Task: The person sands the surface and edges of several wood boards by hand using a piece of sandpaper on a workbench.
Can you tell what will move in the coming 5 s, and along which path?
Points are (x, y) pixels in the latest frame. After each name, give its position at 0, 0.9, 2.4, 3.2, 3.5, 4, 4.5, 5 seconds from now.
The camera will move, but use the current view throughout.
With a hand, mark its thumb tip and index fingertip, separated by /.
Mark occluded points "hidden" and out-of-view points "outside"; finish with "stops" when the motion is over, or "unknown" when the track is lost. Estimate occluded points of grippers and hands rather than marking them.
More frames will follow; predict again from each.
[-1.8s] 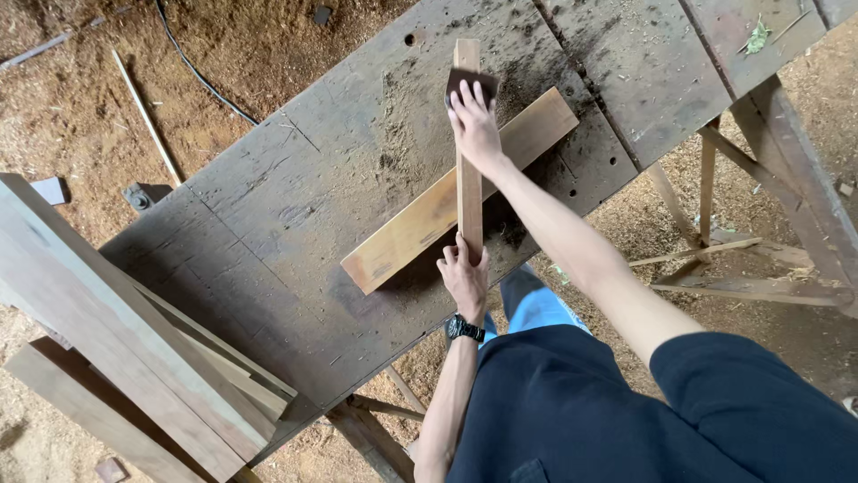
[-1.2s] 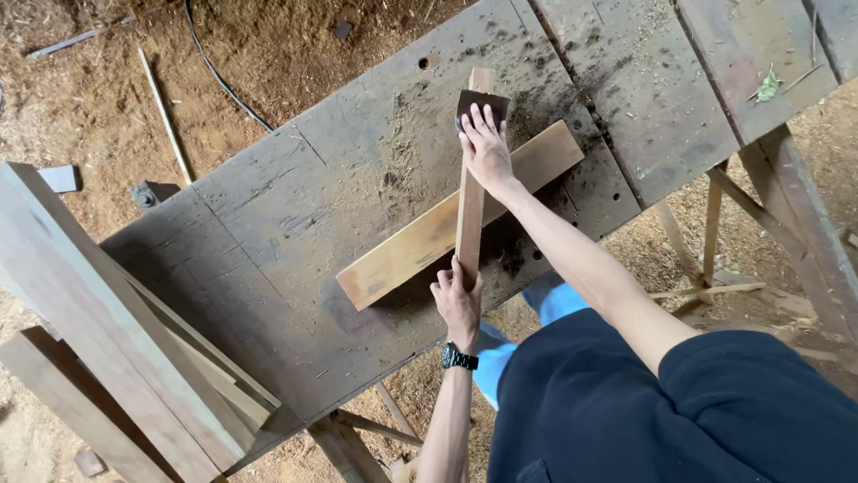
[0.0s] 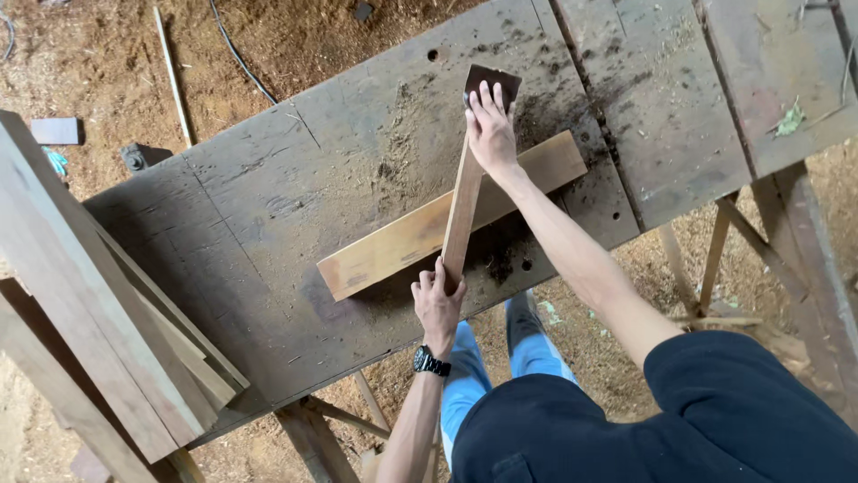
narrow wooden strip: (465, 196) (459, 202) (459, 187) (454, 197) (456, 192) (451, 183) (455, 198) (459, 200)
dark sandpaper piece: (491, 90) (474, 157) (456, 225) (478, 130) (486, 70) (476, 52) (477, 58) (485, 104)
left hand: (460, 286)/(436, 259) (455, 292)/(431, 265) (457, 279)/(432, 253) (455, 272)/(431, 246) (458, 268)/(433, 243) (460, 265)/(433, 244) (455, 267)/(431, 240) (448, 264)/(429, 237)
right hand: (468, 121)/(470, 104) (457, 174)/(460, 156) (442, 242)/(441, 224) (460, 151)/(461, 138) (468, 95)/(465, 80) (459, 74)/(458, 64) (460, 88)/(455, 78) (473, 137)/(470, 131)

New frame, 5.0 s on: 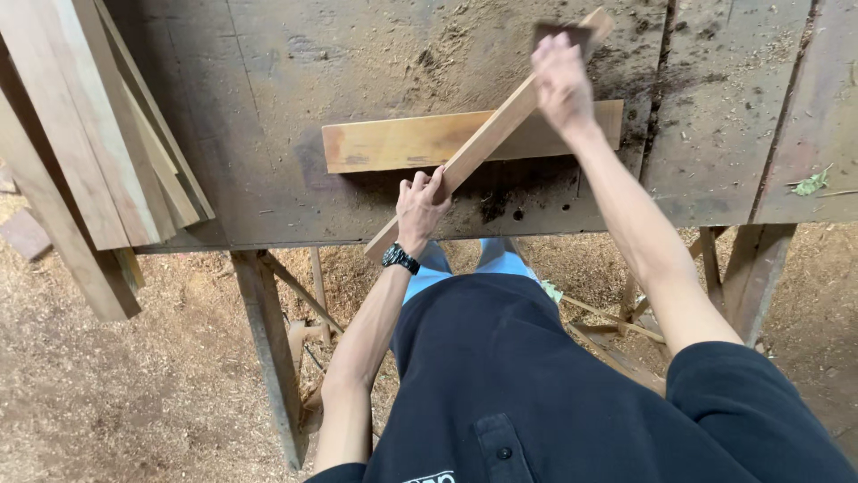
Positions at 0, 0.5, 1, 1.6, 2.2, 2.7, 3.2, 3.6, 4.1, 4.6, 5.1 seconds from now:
dark sandpaper piece: (560, 42) (515, 91) (473, 143) (486, 133) (484, 138) (534, 85) (561, 73) (559, 73) (541, 101) (507, 146) (506, 129)
left hand: (448, 199)/(441, 165) (444, 198)/(437, 162) (442, 199)/(436, 163) (439, 197)/(432, 163) (439, 195)/(431, 160) (446, 196)/(438, 162) (456, 207)/(446, 170) (456, 214)/(445, 178) (453, 218)/(442, 183) (453, 219)/(443, 183) (459, 209)/(446, 173)
right hand: (531, 75)/(530, 65) (536, 89)/(516, 87) (521, 105)/(500, 97) (508, 136)/(491, 123) (479, 160)/(472, 139) (507, 109)/(513, 85) (539, 89)/(550, 69) (537, 94)/(542, 80) (519, 111)/(522, 103) (487, 159)/(495, 147) (485, 145)/(493, 130)

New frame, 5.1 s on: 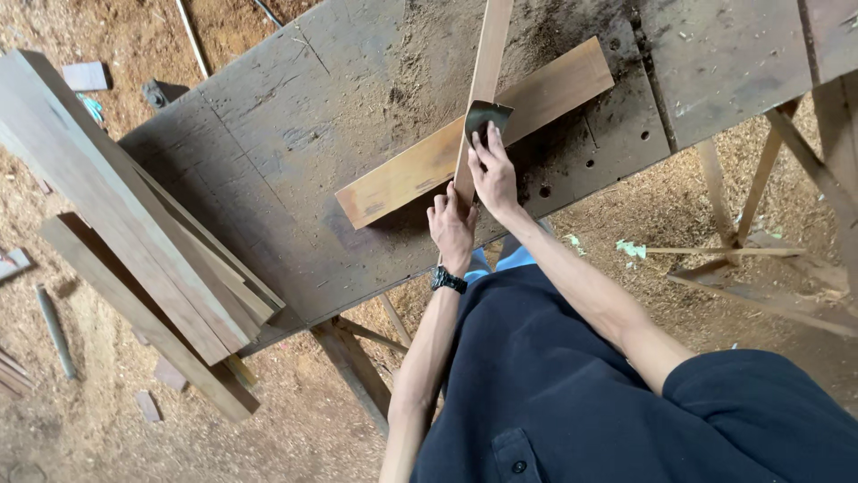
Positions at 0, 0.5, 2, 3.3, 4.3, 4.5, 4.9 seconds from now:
narrow wooden strip: (477, 126) (460, 104) (467, 112) (445, 108) (496, 121) (498, 114) (497, 114)
dark sandpaper piece: (487, 122) (468, 79) (475, 22) (512, 52) (534, 162) (536, 156) (523, 135)
left hand: (474, 210)/(449, 183) (474, 199)/(445, 175) (469, 191)/(441, 164) (394, 141)/(401, 121) (453, 64)/(473, 43) (488, 117)/(476, 88) (516, 154)/(492, 137)
right hand: (473, 144)/(477, 129) (462, 102)/(463, 84) (469, 53)/(467, 46) (537, 70)/(509, 50) (519, 193)/(539, 156) (521, 189)/(538, 150) (525, 154)/(523, 129)

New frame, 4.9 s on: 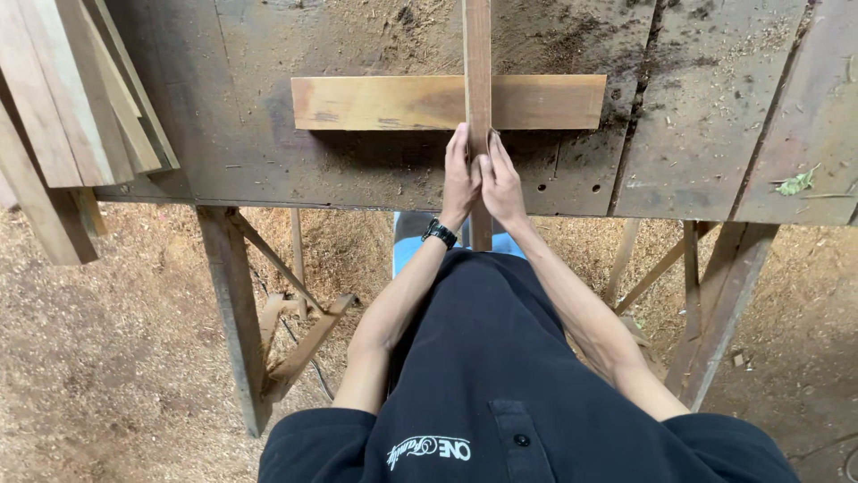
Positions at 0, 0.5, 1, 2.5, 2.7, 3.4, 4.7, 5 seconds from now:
narrow wooden strip: (479, 107) (469, 95) (472, 87) (470, 79) (465, 90) (432, 68) (432, 68) (438, 54)
dark sandpaper piece: (492, 141) (468, 97) (475, 106) (467, 62) outside outside (474, 6) (448, 43)
left hand: (477, 155)/(464, 126) (466, 157)/(456, 134) (467, 153)/(459, 134) (475, 152)/(464, 135) (473, 148)/(455, 129) (420, 112)/(414, 67) (424, 112)/(426, 76) (422, 110)/(421, 74)
right hand: (486, 159)/(494, 135) (456, 126)/(455, 91) (460, 129)/(462, 96) (451, 79)/(460, 48) (438, 5)/outside (473, 6)/outside (449, 38)/(455, 7) (437, 72)/(437, 41)

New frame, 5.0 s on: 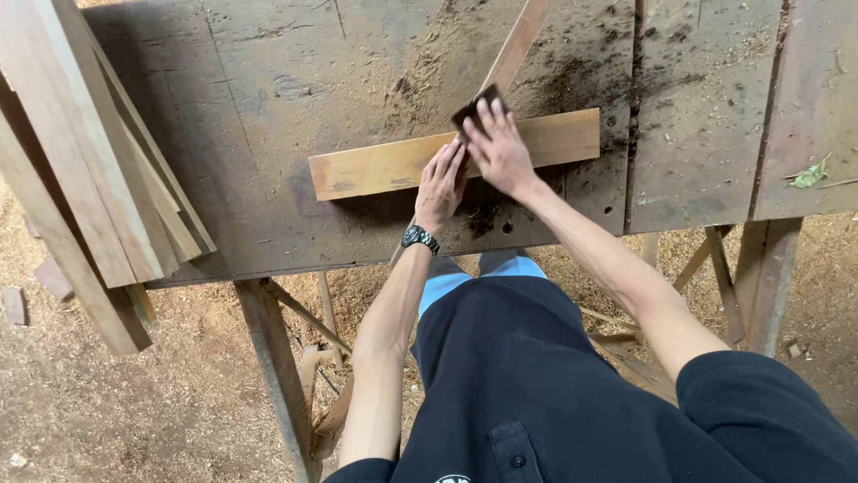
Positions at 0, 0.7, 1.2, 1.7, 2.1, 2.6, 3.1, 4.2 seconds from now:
dark sandpaper piece: (480, 113) (476, 122) (474, 116) (502, 67) (503, 52) (501, 78) (518, 58) (519, 26)
left hand: (464, 173)/(461, 145) (460, 174)/(457, 147) (462, 174)/(458, 146) (463, 173)/(458, 149) (462, 170)/(457, 150) (458, 181)/(456, 161) (458, 186)/(457, 168) (462, 174)/(464, 149)
right hand: (473, 139)/(469, 112) (477, 150)/(462, 127) (473, 140)/(465, 113) (491, 100)/(488, 70) (495, 85)/(490, 58) (484, 92)/(507, 72) (506, 68)/(535, 55) (512, 34)/(539, 13)

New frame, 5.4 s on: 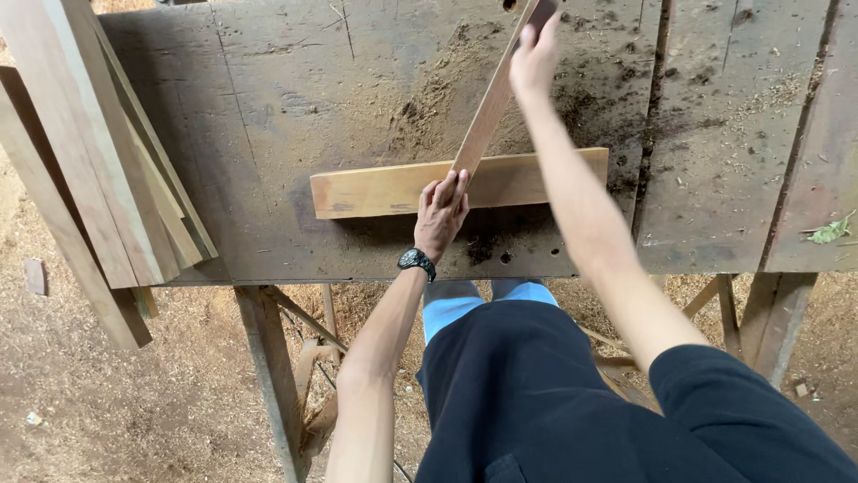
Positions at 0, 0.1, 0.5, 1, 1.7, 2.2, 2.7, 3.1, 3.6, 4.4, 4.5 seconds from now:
dark sandpaper piece: (538, 19) (544, 6) (511, 69) (496, 98) (527, 44) (496, 90) (489, 117) (545, 8) (514, 55) (462, 137) (461, 135)
left hand: (463, 196)/(464, 171) (463, 196)/(463, 170) (458, 196)/(458, 171) (456, 199)/(455, 173) (456, 199)/(454, 174) (456, 198)/(454, 173) (460, 197)/(459, 171) (462, 197)/(461, 171) (462, 198)/(460, 171) (453, 192)/(439, 168) (453, 191)/(438, 168)
right hand: (528, 31)/(544, 16) (542, 4)/outside (507, 61)/(535, 43) (489, 105)/(515, 88) (516, 58)/(538, 39) (491, 93)/(520, 75) (487, 117)/(517, 94) (539, 6)/outside (533, 17)/(542, 1) (453, 163)/(447, 134) (456, 167)/(445, 139)

